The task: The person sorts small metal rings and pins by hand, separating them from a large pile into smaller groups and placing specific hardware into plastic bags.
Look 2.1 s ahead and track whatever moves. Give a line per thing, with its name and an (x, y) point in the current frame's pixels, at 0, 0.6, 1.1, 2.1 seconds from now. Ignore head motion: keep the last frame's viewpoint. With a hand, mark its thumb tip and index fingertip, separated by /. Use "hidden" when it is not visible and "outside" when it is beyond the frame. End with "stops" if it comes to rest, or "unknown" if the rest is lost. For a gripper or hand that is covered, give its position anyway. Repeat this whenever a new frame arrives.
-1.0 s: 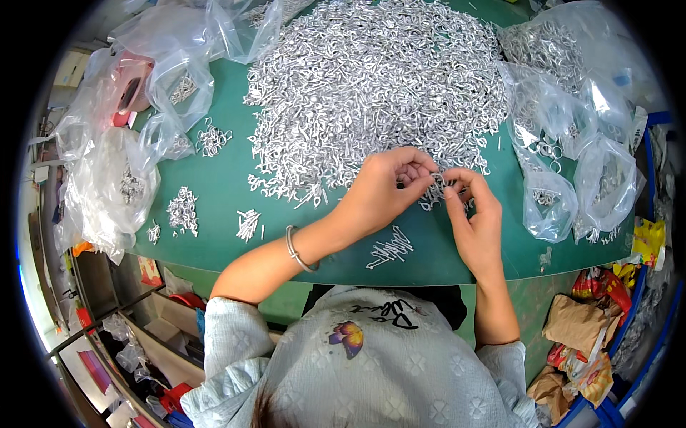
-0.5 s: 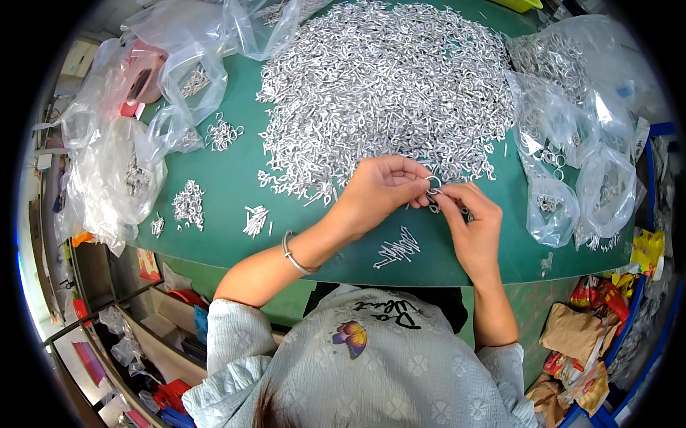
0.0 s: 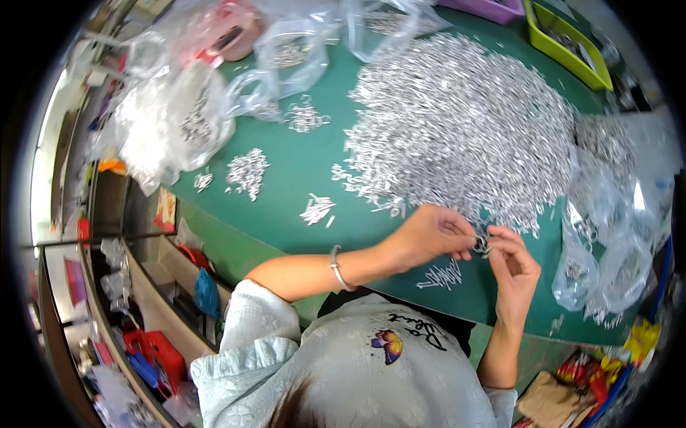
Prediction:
small metal hardware piece: (489, 242) (475, 238) (346, 146) (614, 205)
left hand: (472, 242)/(475, 239) (401, 188)/(402, 185) (346, 207)/(352, 205) (437, 249)/(447, 231)
right hand: (489, 251)/(489, 245) (479, 238)/(477, 234) (357, 151)/(351, 149) (611, 206)/(612, 204)

